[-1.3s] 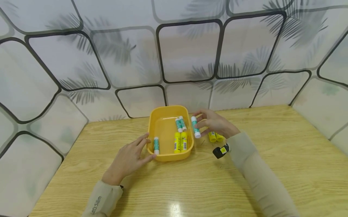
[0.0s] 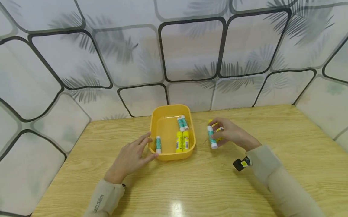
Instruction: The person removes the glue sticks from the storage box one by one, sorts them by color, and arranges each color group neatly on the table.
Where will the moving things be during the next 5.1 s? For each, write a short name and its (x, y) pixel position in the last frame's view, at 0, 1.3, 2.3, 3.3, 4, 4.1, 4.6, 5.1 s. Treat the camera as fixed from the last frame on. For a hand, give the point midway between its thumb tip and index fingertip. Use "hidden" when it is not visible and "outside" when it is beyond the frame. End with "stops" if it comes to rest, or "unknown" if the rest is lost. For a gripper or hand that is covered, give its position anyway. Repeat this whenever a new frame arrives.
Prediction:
teal and white glue stick: (212, 137) (220, 150) (221, 154) stops
right hand: (209, 131) (217, 145) (217, 149) (219, 147) (212, 124) (208, 123) (189, 121) (176, 127)

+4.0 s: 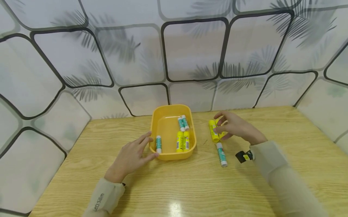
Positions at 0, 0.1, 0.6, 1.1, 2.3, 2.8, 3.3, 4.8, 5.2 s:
teal and white glue stick: (159, 144) (159, 144) (159, 144) (159, 144) (159, 144) (159, 144) (158, 143) (174, 135) (179, 133)
right hand: (213, 124) (209, 124) (190, 122) (177, 127) (160, 140) (158, 139) (157, 140) (172, 131) (176, 129)

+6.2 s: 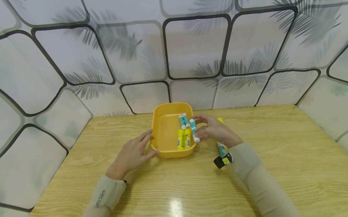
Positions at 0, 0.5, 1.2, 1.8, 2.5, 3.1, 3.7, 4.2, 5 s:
teal and white glue stick: (195, 131) (203, 131) (215, 133) (223, 135) (231, 144) (231, 151) (229, 151) stops
right hand: (193, 126) (201, 126) (213, 127) (221, 129) (228, 138) (227, 144) (225, 146) (224, 147) (212, 113)

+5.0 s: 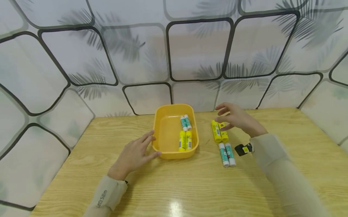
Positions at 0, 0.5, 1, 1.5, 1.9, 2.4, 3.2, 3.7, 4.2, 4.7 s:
teal and white glue stick: (184, 124) (184, 124) (184, 124) (184, 124) (184, 124) (183, 124) (180, 123) (171, 128) (162, 129) (160, 127)
right hand: (214, 114) (190, 109) (180, 106) (178, 112) (177, 114) (177, 115) (174, 117) (167, 119) (160, 122) (159, 122)

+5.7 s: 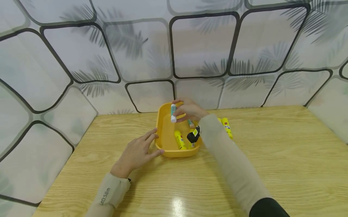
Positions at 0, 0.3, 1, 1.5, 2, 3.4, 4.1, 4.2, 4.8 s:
teal and white glue stick: (173, 113) (177, 112) (189, 113) (198, 116) (205, 118) (232, 131) (241, 141) (242, 143) (242, 153)
right hand: (172, 109) (177, 107) (188, 108) (196, 111) (203, 113) (230, 126) (239, 135) (240, 137) (239, 147)

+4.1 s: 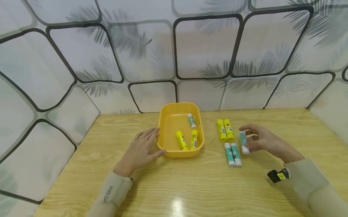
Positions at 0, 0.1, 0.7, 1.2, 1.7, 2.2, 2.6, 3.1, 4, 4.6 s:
teal and white glue stick: (244, 142) (245, 144) (245, 154) stops
right hand: (241, 136) (242, 138) (241, 149) (239, 151) (241, 136) (219, 107) (201, 107) (186, 109) (181, 108) (181, 110)

